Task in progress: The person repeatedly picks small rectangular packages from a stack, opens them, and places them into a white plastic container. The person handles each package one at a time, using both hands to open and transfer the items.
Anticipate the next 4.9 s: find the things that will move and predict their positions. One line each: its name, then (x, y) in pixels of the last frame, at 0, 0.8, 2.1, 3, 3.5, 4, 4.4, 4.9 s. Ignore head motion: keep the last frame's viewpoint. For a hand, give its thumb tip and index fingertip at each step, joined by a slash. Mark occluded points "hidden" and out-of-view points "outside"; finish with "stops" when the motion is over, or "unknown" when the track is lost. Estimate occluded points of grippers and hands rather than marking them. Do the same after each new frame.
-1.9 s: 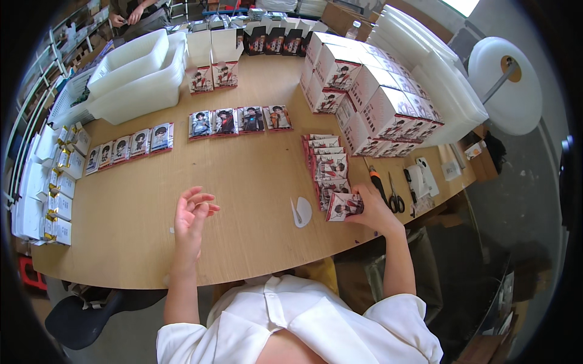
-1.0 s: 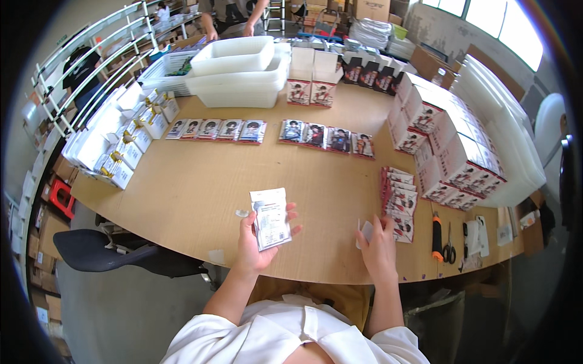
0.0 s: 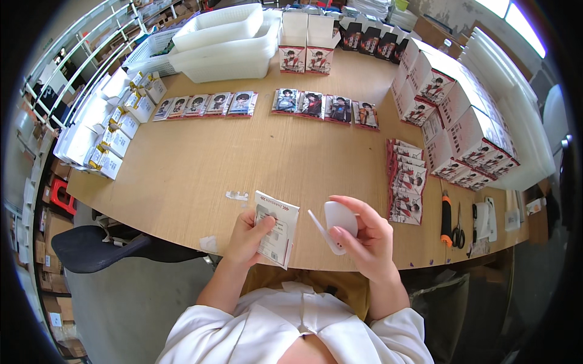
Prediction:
red and white foil card packet: (275, 228) (283, 239) (307, 257) (312, 260) (311, 260) (314, 263) (235, 234) (274, 216)
white plastic letter opener: (338, 225) (338, 230) (330, 233) (327, 233) (329, 232) (327, 233) (371, 217) (346, 229)
left hand: (265, 215)/(281, 216) (285, 244)/(288, 236) (311, 261)/(313, 252) (317, 263)/(320, 255) (314, 263)/(318, 254) (318, 263)/(322, 256) (235, 227)/(249, 220) (273, 226)/(270, 181)
right hand: (334, 228)/(337, 199) (332, 231)/(328, 210) (323, 230)/(317, 225) (321, 233)/(316, 226) (323, 232)/(317, 227) (321, 232)/(316, 227) (364, 216)/(355, 209) (344, 215)/(336, 206)

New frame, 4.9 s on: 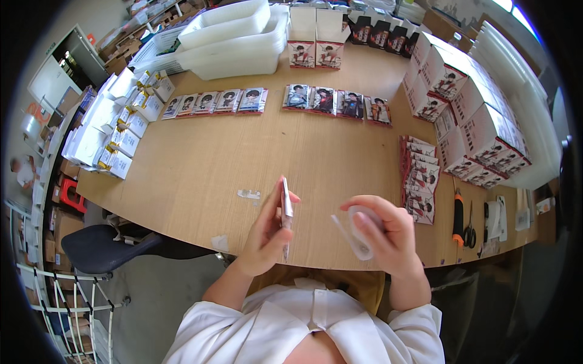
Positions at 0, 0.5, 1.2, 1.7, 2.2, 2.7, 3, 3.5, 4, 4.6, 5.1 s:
red and white foil card packet: (286, 217) (288, 216) (289, 221) (296, 229) (303, 236) (309, 243) (306, 244) (282, 233) (287, 221) (296, 222) (300, 221)
white plastic letter opener: (359, 231) (339, 239) (338, 236) (339, 238) (341, 236) (338, 234) (337, 236) (412, 214) (364, 213) stops
left hand: (285, 227)/(282, 180) (304, 236)/(279, 187) (306, 239)/(280, 189) (309, 244)/(288, 200) (313, 253)/(295, 216) (319, 259)/(300, 223) (307, 258)/(296, 222) (291, 250)/(278, 217) (300, 247)/(282, 190) (302, 229)/(299, 209) (310, 241)/(296, 200)
right hand: (358, 216)/(349, 208) (332, 231)/(327, 219) (332, 231)/(331, 219) (333, 232)/(332, 220) (334, 229)/(333, 218) (335, 226)/(331, 215) (332, 230)/(329, 218) (411, 193)/(407, 185) (368, 204)/(374, 198) (321, 231)/(315, 220) (344, 208)/(342, 212)

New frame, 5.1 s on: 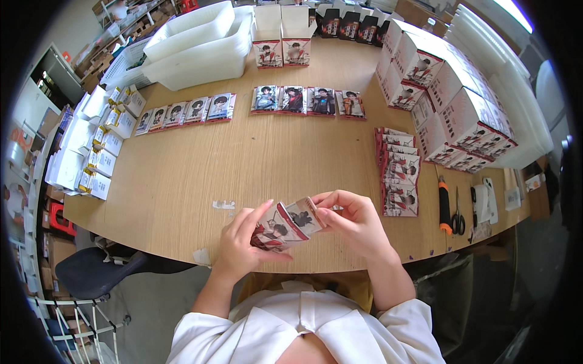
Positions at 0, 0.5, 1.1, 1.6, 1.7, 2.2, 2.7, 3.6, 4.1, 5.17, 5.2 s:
red and white foil card packet: (276, 228) (260, 220) (275, 194) (267, 187) (264, 185) (256, 181) (173, 139) (184, 155) (184, 150) (183, 128) (182, 129)
cartoon character card: (304, 217) (312, 193) (283, 193) (269, 186) (266, 183) (259, 179) (173, 137) (185, 153) (184, 148) hidden hidden
left hand: (289, 247)/(269, 208) (254, 218)/(255, 202) (281, 212)/(274, 189) (264, 200)/(263, 180) (259, 197)/(260, 177) (250, 194)/(251, 170) (168, 149)/(171, 134) (178, 160)/(181, 147) (177, 154)/(176, 141) (157, 118)/(152, 119) (155, 119)/(152, 120)
right hand: (319, 212)/(317, 216) (344, 193)/(338, 176) (298, 221)/(301, 192) (287, 219)/(284, 187) (284, 217)/(280, 185) (283, 212)/(279, 182) (294, 211)/(293, 186) (308, 207)/(303, 192) (312, 191)/(308, 185) (366, 229)/(366, 223) (367, 229)/(366, 223)

